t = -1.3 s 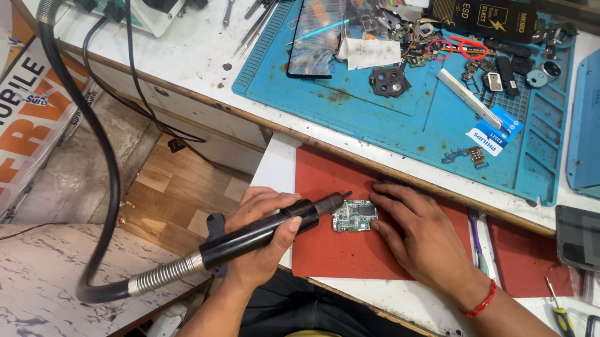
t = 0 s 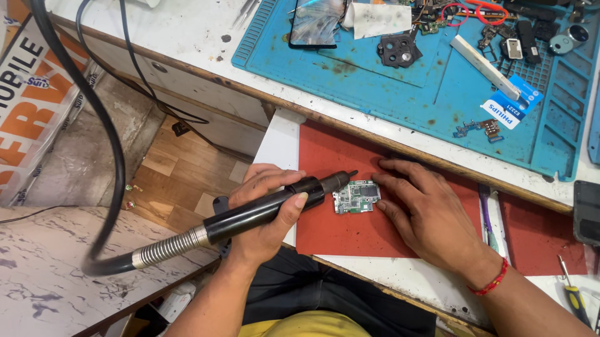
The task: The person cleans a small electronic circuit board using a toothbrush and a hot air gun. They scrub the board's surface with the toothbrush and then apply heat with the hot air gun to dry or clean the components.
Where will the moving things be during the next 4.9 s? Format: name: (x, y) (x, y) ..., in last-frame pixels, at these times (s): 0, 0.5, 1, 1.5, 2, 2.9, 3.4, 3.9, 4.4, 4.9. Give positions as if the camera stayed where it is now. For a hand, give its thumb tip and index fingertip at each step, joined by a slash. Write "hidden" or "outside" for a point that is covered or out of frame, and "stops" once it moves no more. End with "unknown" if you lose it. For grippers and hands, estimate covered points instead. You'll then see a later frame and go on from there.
black hot air gun handpiece: (266, 210) (267, 215) (265, 222) (258, 214) (256, 215) (249, 216) (253, 216) (255, 215) (258, 221) (263, 219)
small green circuit board: (356, 198) (357, 197) (358, 195) (362, 194) (364, 194) (367, 195) (370, 194) (368, 187) (364, 191) (360, 196)
left hand: (306, 199)/(298, 180) (311, 215)/(311, 193) (309, 220)/(311, 197) (299, 203)/(296, 185) (295, 207)/(298, 193) (288, 205)/(293, 193) (290, 205)/(288, 191) (293, 205)/(293, 190) (299, 218)/(301, 197) (305, 218)/(305, 197)
right hand: (380, 207)/(375, 176) (383, 206)/(377, 176) (384, 205)/(377, 174) (387, 203)/(382, 173) (388, 202)/(384, 173) (369, 215)/(369, 176) (376, 215)/(374, 171) (384, 207)/(380, 169) stops

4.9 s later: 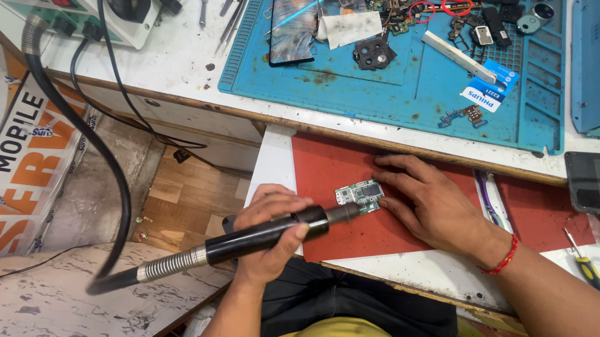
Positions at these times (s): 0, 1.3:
small green circuit board: (360, 198) (347, 200)
right hand: (384, 203)/(374, 172) (371, 228)/(365, 190)

